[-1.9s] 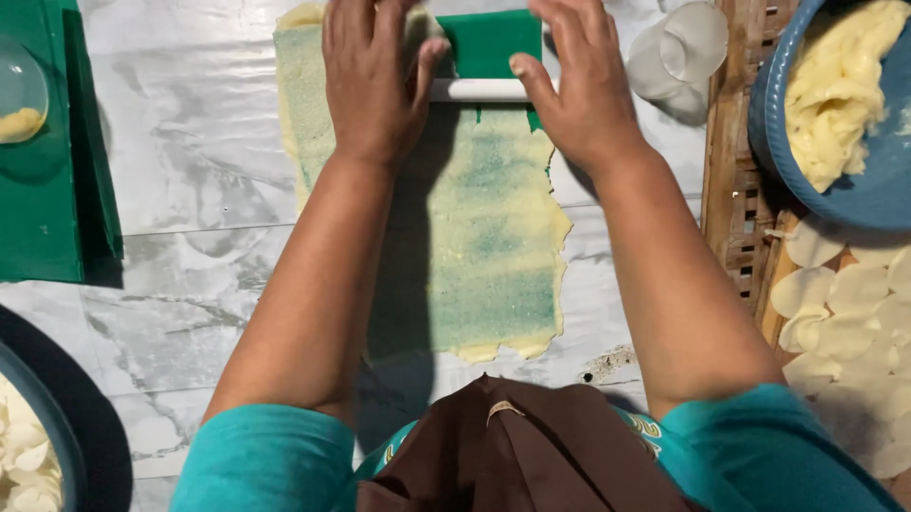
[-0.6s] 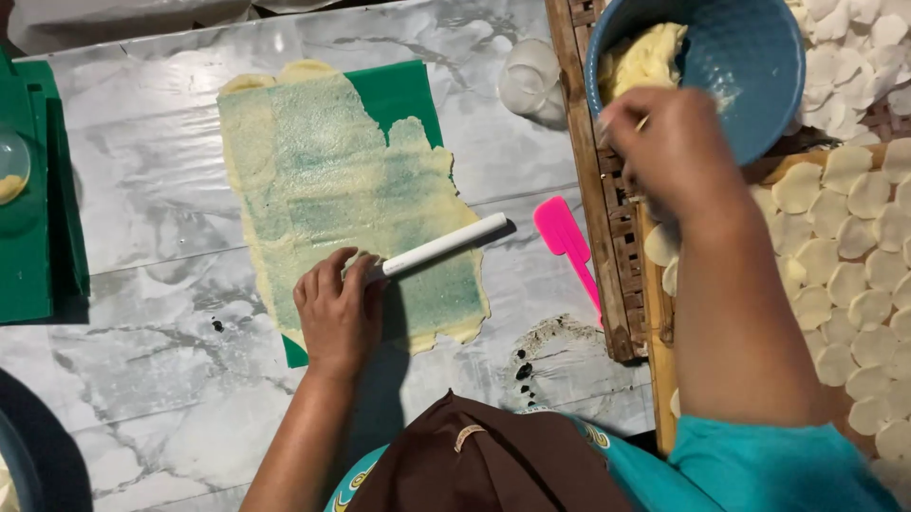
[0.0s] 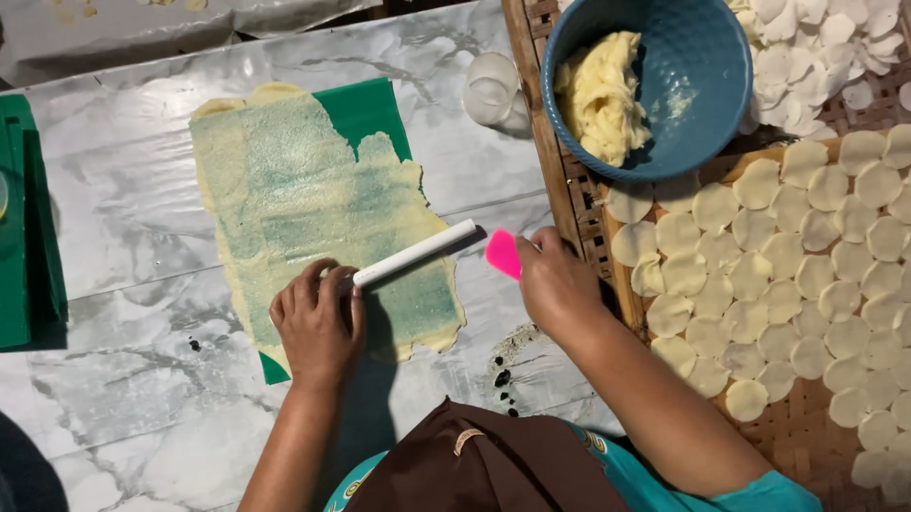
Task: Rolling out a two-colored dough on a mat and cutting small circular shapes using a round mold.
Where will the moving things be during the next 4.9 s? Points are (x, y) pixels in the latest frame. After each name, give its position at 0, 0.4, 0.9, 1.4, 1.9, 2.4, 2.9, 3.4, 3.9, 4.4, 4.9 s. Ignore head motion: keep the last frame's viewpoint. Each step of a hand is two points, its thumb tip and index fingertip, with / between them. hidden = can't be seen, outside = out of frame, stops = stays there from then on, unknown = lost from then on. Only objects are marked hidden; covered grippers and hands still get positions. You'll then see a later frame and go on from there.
white rolling pin: (413, 255) (363, 279) (363, 279) (363, 279) (363, 279) (363, 279) (363, 279) (381, 251) (350, 177) (341, 149) (337, 126)
pink spatula: (507, 255) (521, 275) stops
lump of yellow dough: hidden hidden hidden (630, 132) (709, 125) (481, 163) (384, 166) (369, 143) (350, 114) stops
left hand: (360, 287)/(349, 269) (549, 208)/(557, 141) (598, 179)/(628, 93) (592, 174)/(620, 102) (589, 171)/(612, 114) (435, 132)/(466, 101) (384, 179)/(370, 139) (456, 139)/(412, 89) (332, 144)/(301, 112) (312, 113)/(270, 73) (289, 85)/(250, 42)
right hand: (527, 274)/(519, 242) (587, 149)/(645, 128) (625, 144)/(631, 133) (618, 147)/(626, 122) (705, 146)/(715, 116) (500, 177)/(487, 151) (407, 190)/(429, 118) (441, 245)/(426, 237) (439, 172)/(415, 151) (390, 131)/(403, 77) (378, 83)/(398, 36)

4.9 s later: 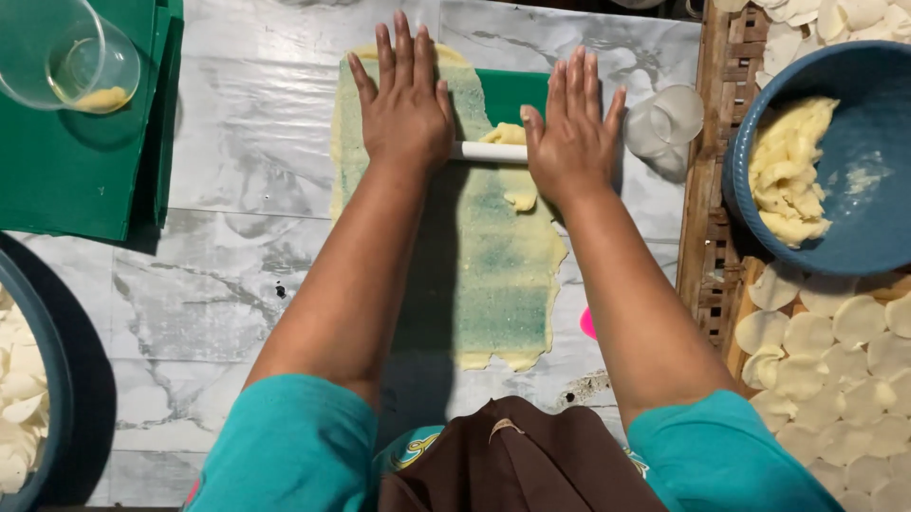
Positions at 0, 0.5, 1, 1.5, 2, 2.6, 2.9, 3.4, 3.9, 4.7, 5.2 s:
white rolling pin: (491, 152) (506, 212) (509, 160) (506, 132) (500, 118) (491, 132) (489, 72) (489, 72) (498, 9) (488, 150) (495, 53)
left hand: (438, 82)/(415, 27) (455, 203)/(433, 150) (456, 113)/(440, 58) (449, 100)/(427, 40) (447, 65)/(427, 9) (441, 104)/(420, 49) outside (438, 36)/outside outside (456, 173)/(449, 135) (455, 14)/outside
right hand: (530, 107)/(565, 61) (544, 234)/(568, 182) (586, 169)/(565, 125) (541, 135)/(570, 86) (542, 83)/(573, 45) (535, 116)/(569, 70) (541, 1)/outside (536, 59)/(567, 8) outside (526, 196)/(541, 142) (533, 42)/(558, 6)

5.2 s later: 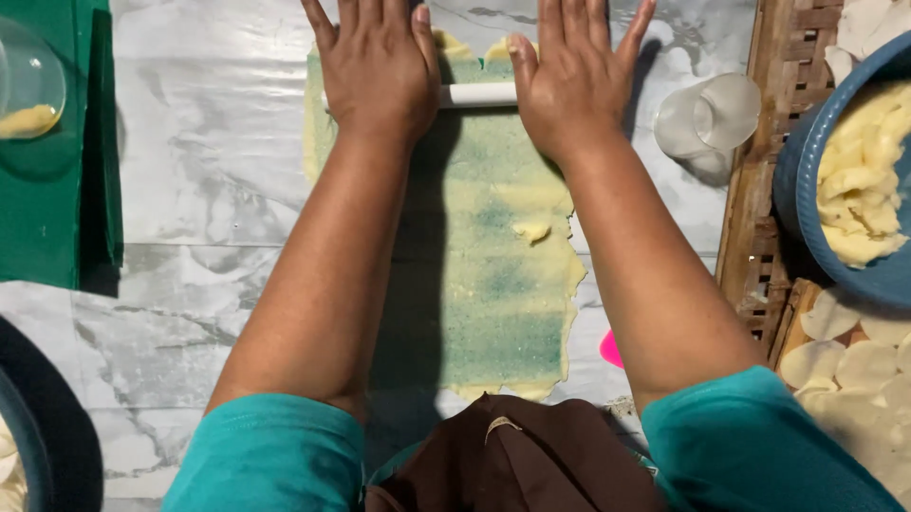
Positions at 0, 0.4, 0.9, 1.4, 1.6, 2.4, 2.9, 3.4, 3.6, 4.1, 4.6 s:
white rolling pin: (470, 95) (466, 13) (457, 89) (469, 214) (476, 239) (469, 275) (478, 316) (481, 359) (483, 381) (485, 420) (471, 352)
left hand: (416, 14)/outside outside (441, 85)/(431, 60) (459, 146)/(415, 86) (455, 199)/(430, 138) (449, 250)/(412, 195) (462, 275)/(413, 223) (458, 326)/(422, 275) (456, 357)/(429, 312) (439, 432)/(448, 412) (428, 361)/(426, 350)

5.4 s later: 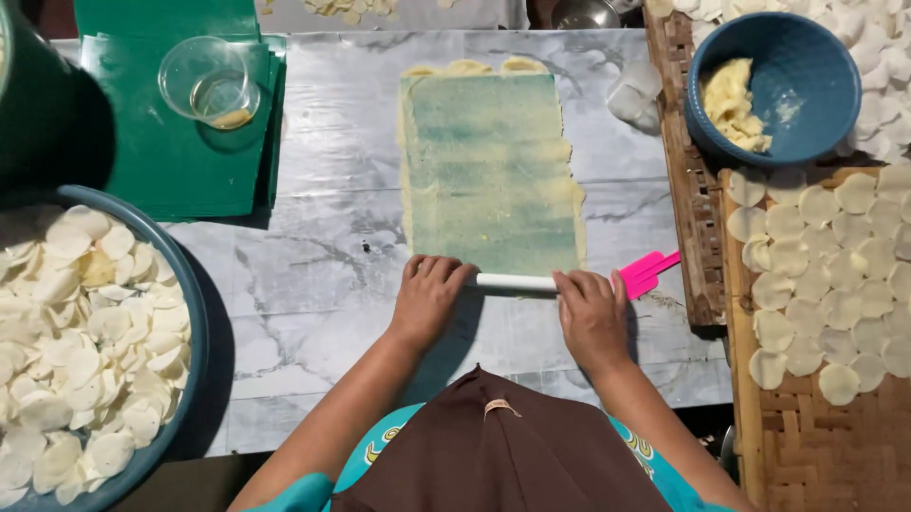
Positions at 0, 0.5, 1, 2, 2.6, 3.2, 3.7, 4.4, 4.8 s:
white rolling pin: (510, 283) (452, 175) (432, 105) (415, 37) (424, 103) (431, 125) (435, 126) (437, 125) (437, 119)
pink spatula: (648, 272) (648, 272) (648, 272) (648, 272) (648, 272) (631, 252) (625, 231) (591, 79) (578, 44)
left hand: (465, 280)/(477, 264) (427, 183)/(401, 150) (389, 37)/(362, 12) unknown
right hand: (561, 297)/(554, 273) (478, 190)/(500, 149) (445, 32)/(464, 0) outside (441, 118)/(472, 72) (644, 262)/(641, 231) (634, 243)/(642, 214) (581, 76)/(580, 79) (562, 44)/(558, 44)

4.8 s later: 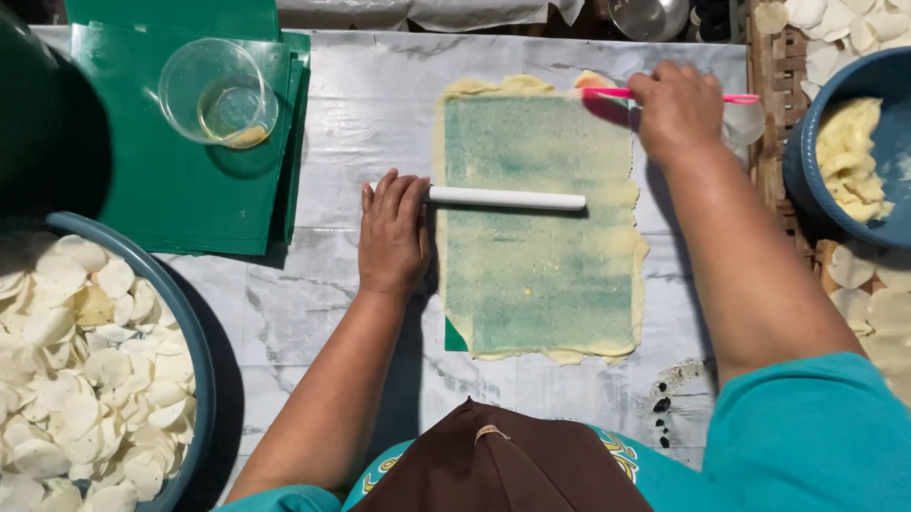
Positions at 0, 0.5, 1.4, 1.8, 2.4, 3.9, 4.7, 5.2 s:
white rolling pin: (484, 198) (481, 193) (481, 192) (486, 195) (472, 289) (474, 290) (487, 337) (496, 260)
pink spatula: (662, 97) (604, 49) (467, 273) (685, 290) (683, 266) stops
small yellow dough scrap: (592, 81) (584, 85) (453, 298) (470, 294) hidden hidden hidden hidden
left hand: (421, 215)/(423, 181) (421, 208)/(420, 177) (417, 208)/(419, 177) (427, 209)/(429, 194) (423, 282)/(429, 271) (431, 260)/(413, 216) (435, 353)/(436, 312) (436, 265)/(447, 249)
right hand: (644, 99)/(638, 97) (600, 85)/(621, 67) (468, 311)/(475, 276) (684, 307)/(707, 276) (513, 291)/(521, 255) (509, 260)/(523, 215) (528, 353)/(522, 315) (552, 278)/(537, 251)

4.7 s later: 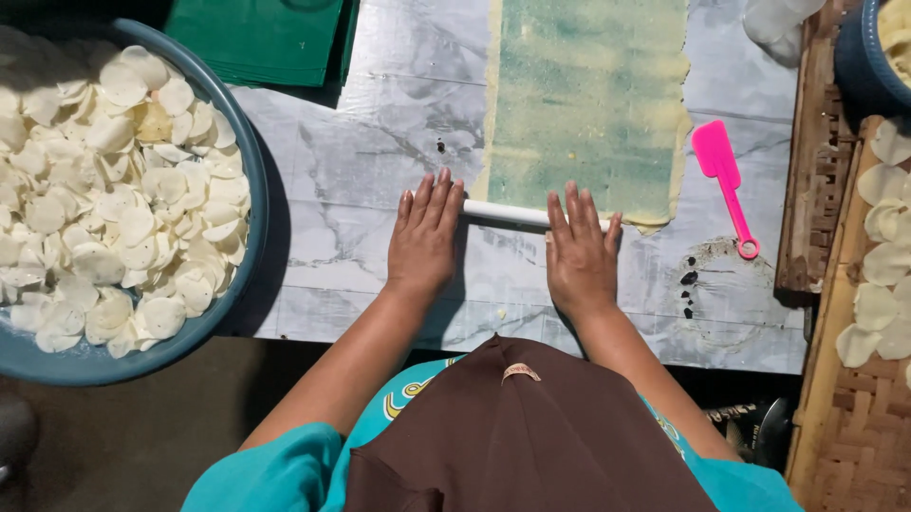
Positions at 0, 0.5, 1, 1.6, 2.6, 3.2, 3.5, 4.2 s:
white rolling pin: (510, 215) (530, 134) (524, 128) (512, 180) (519, 244) (447, 74) (443, 79) (436, 68)
translucent round cutter cup: (780, 17) (780, 17) (780, 17) (780, 17) (780, 17) (780, 17) (791, 13) (674, 199)
left hand: (456, 225)/(461, 182) (467, 134)/(481, 117) (486, 55)/outside (476, 164)/(470, 119) (453, 257)/(464, 237) (410, 162)/(404, 122) (412, 153)/(418, 140) (411, 142)/(416, 134)
right hand: (549, 239)/(549, 195) (586, 164)/(575, 128) (579, 71)/(608, 26) (556, 177)/(562, 132) (614, 294)/(612, 265) (791, 61)/outside (779, 40)/(796, 7) (680, 232)/(675, 224)

